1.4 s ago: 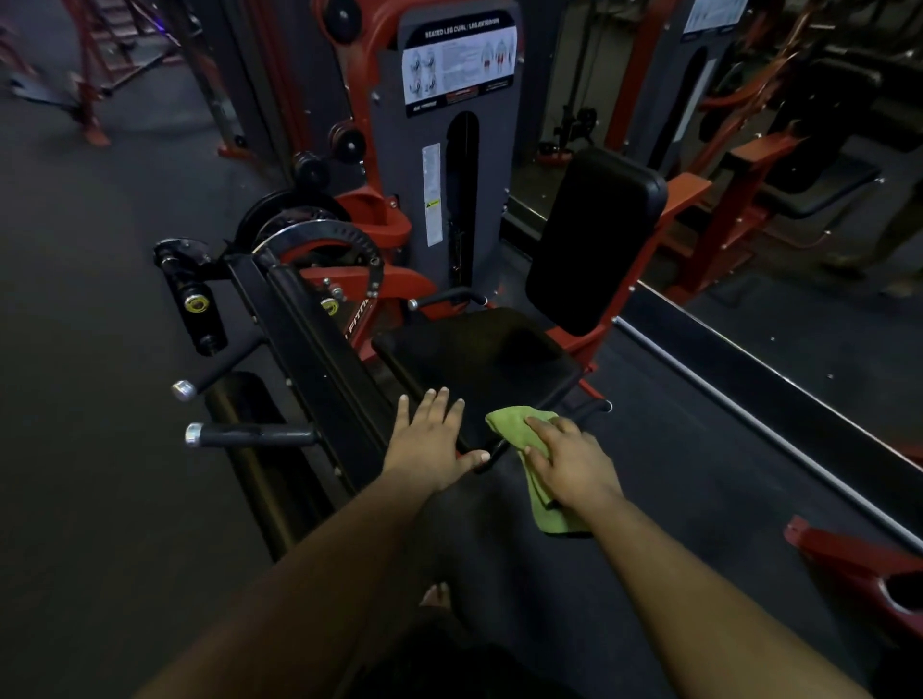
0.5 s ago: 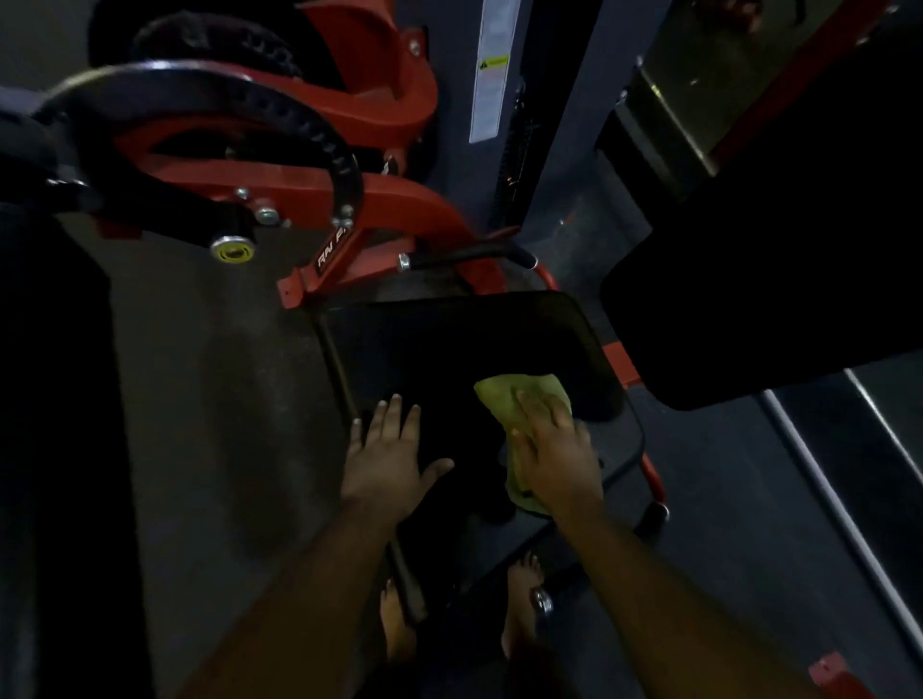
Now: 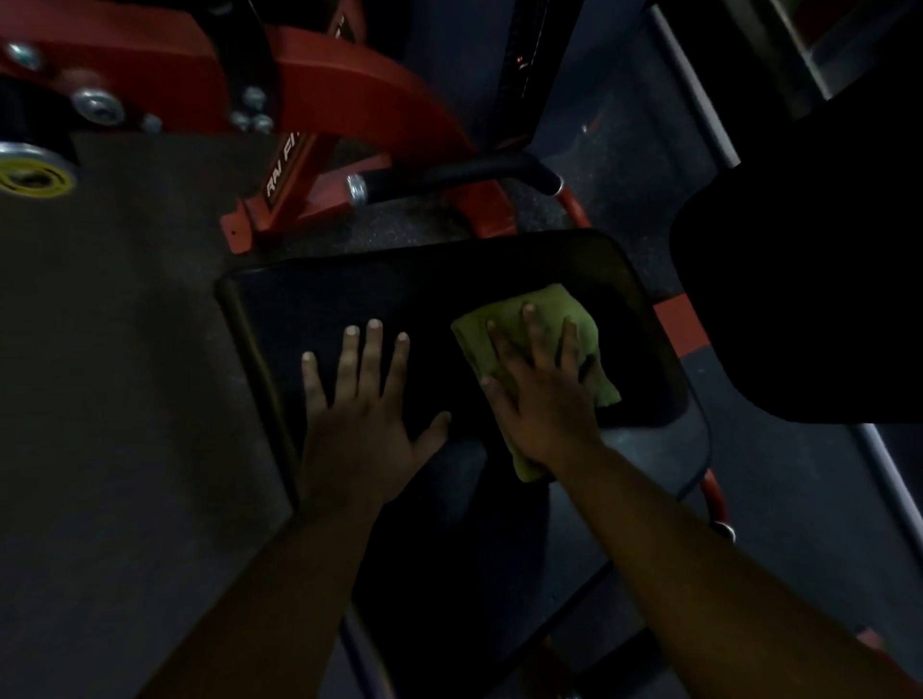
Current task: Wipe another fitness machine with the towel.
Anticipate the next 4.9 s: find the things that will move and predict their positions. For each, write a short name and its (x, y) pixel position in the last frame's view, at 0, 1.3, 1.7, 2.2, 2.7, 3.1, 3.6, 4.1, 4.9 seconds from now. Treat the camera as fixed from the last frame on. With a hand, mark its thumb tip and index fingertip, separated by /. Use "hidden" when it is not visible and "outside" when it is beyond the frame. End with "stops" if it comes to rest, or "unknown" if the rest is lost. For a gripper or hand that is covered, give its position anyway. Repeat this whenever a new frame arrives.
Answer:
green and dark gray towel: (534, 353) (638, 351) (677, 440) (604, 401) (539, 310) (516, 315) (429, 274) (389, 294) (289, 353)
left hand: (444, 411)/(394, 336) (445, 409)/(395, 335) (444, 408)/(394, 336) (445, 410)/(395, 336) (442, 409)/(394, 335) (441, 406)/(392, 332) (433, 400)/(367, 326) (418, 452)/(338, 430) (431, 544)/(331, 540)
right hand: (485, 371)/(495, 321) (610, 352)/(634, 318) (643, 432)/(665, 402) (575, 389)/(598, 344) (527, 338)/(525, 304) (496, 341)/(483, 295) (424, 304)/(402, 255) (369, 332)/(333, 283) (287, 415)/(251, 378)

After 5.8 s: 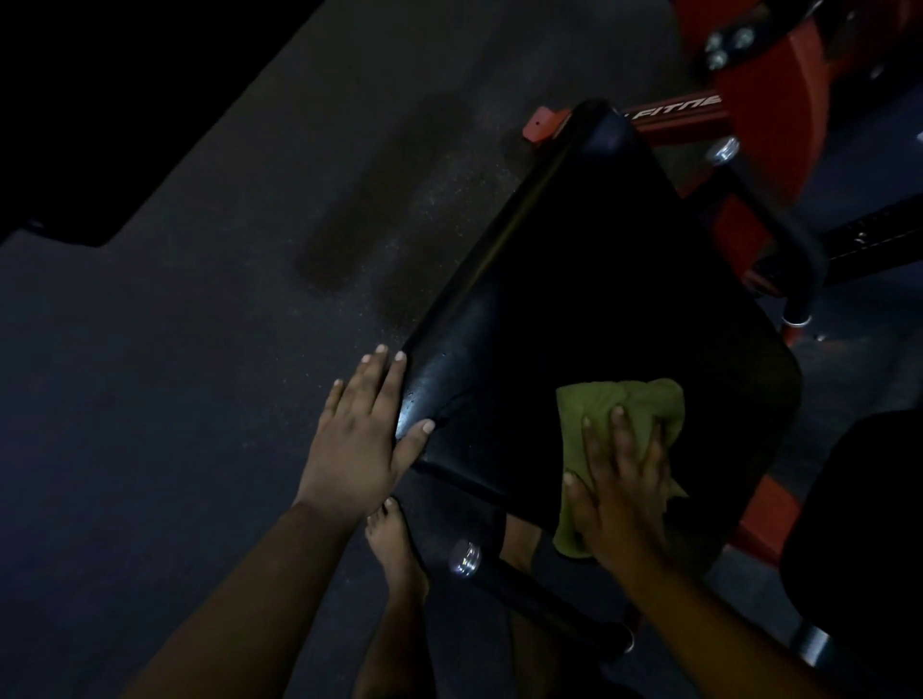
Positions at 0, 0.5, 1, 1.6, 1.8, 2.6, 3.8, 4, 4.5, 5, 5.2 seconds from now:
green and dark gray towel: (617, 450) (506, 322) (695, 495) (474, 356) (489, 406) (618, 494) hidden hidden hidden hidden outside
left hand: (424, 420)/(394, 354) (415, 417)/(394, 358) (455, 429)/(427, 357) (390, 404)/(361, 345) (402, 409)/(375, 348) (471, 445)/(423, 369) outside outside outside outside outside
right hand: (556, 469)/(573, 414) (456, 346)/(470, 296) (650, 491)/(684, 466) (427, 414)/(433, 354) (469, 437)/(460, 374) (613, 512)/(593, 462) unknown

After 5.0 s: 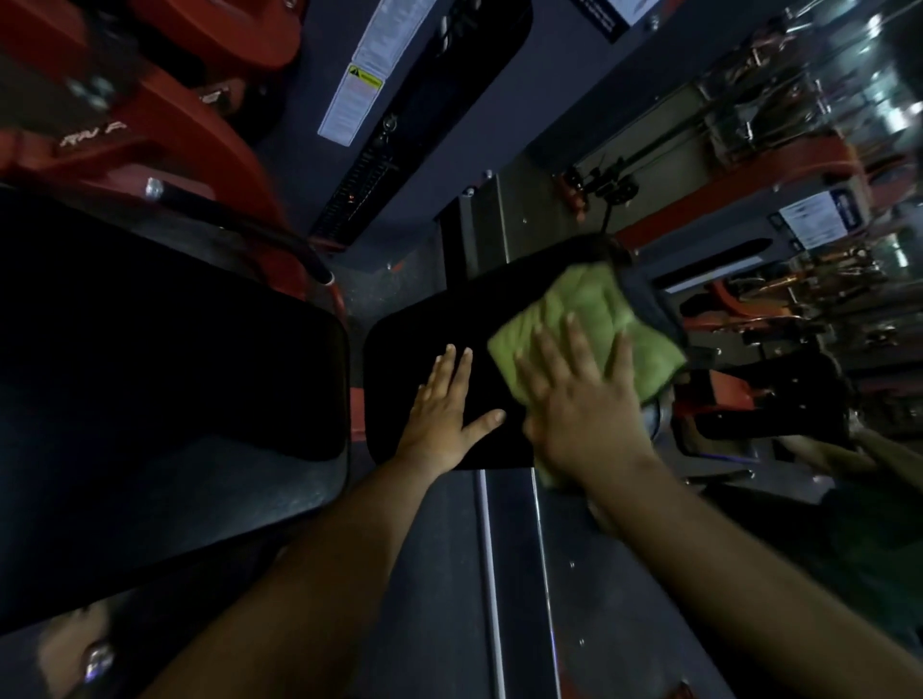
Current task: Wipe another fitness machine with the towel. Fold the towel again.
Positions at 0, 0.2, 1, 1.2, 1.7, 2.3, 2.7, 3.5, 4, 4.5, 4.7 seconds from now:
green and dark gray towel: (584, 349) (575, 369) (506, 345) (472, 289) (438, 343) (377, 403) (446, 410) (138, 638) outside hidden hidden
left hand: (500, 411)/(466, 350) (487, 414)/(454, 355) (452, 432)/(421, 379) (447, 437)/(418, 382) (342, 443)/(317, 391) (313, 466)/(303, 412) (315, 502)/(299, 435) outside unknown
right hand: (526, 424)/(525, 357) (512, 421)/(508, 359) (456, 390)/(449, 339) (432, 342)/(429, 300) (407, 393)/(400, 349) (364, 470)/(348, 430) (456, 472)/(416, 436) (167, 667)/(116, 612) outside unknown

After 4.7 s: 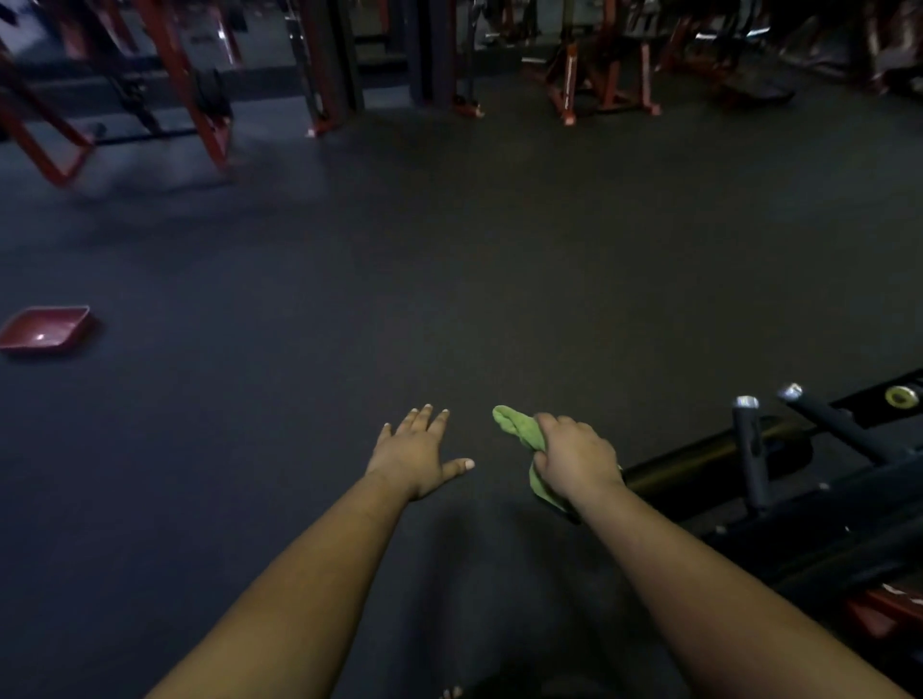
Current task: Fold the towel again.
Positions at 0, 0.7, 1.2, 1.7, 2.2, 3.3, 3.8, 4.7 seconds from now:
green and dark gray towel: (539, 450) (564, 202) (548, 121) (575, 79) (598, 50) (629, 12) (632, 3) (648, 1)
left hand: (472, 456)/(443, 402) (517, 193)/(501, 156) (507, 109)/(500, 80) (546, 64)/(542, 37) (568, 43)/(563, 23) (608, 10)/outside (611, 2)/outside (632, 3)/outside
right hand: (538, 450)/(537, 420) (565, 194)/(565, 181) (545, 115)/(549, 104) (574, 70)/(577, 61) (596, 45)/(599, 39) (627, 8)/(630, 3) outside outside

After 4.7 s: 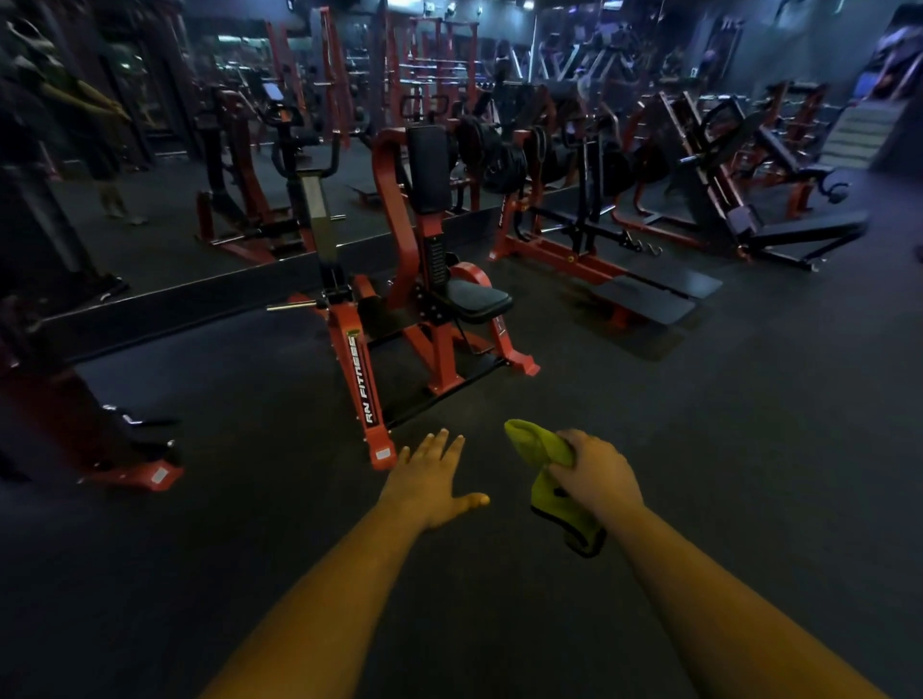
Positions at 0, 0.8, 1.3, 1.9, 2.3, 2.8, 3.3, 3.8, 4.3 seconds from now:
green and dark gray towel: (552, 476) (548, 328) (509, 294) (507, 270) (515, 263) (522, 265) (520, 261) (526, 266) (518, 261)
left hand: (486, 491)/(461, 426) (531, 306)/(531, 307) (528, 267)/(522, 268) (517, 245)/(511, 247) (498, 259)/(490, 257) (491, 245)/(491, 249) (514, 243)/(511, 235) (515, 249)/(514, 240) (490, 246)/(494, 241)
right hand: (549, 460)/(552, 435) (560, 301)/(560, 304) (525, 284)/(530, 285) (517, 255)/(518, 254) (537, 243)/(534, 243) (546, 242)/(542, 238) (529, 240)/(521, 238) (526, 243)/(526, 247) (539, 243)/(538, 241)

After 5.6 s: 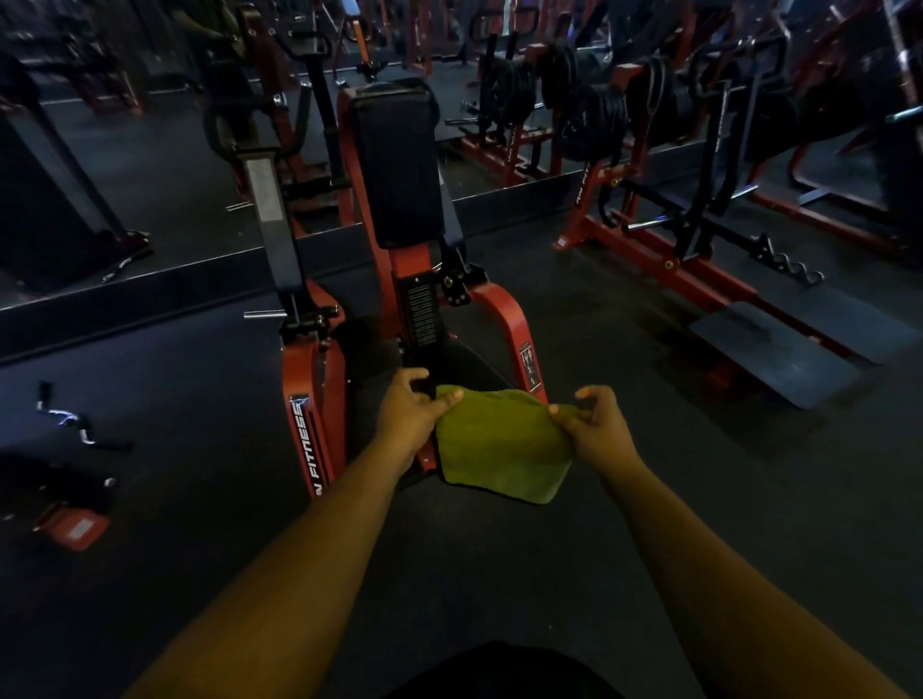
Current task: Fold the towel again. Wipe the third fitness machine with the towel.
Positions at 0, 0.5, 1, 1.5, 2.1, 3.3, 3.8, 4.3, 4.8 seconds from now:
green and dark gray towel: (502, 442) (531, 415) (515, 383) (508, 344) (492, 374) (462, 352) (459, 352) (434, 359) (451, 351)
left hand: (466, 398)/(437, 376) (485, 403)/(473, 396) (473, 381)/(466, 389) (464, 359)/(460, 369) (452, 386)/(434, 380) (456, 390)/(432, 380) (455, 388)/(431, 379) (454, 407)/(426, 403) (456, 409)/(426, 403)
right hand: (549, 411)/(568, 395) (569, 399)/(578, 395) (529, 351)/(535, 353) (510, 317)/(518, 314) (474, 386)/(474, 364) (458, 364)/(449, 356) (454, 370)/(446, 354) (408, 372)/(401, 362) (426, 371)/(422, 353)

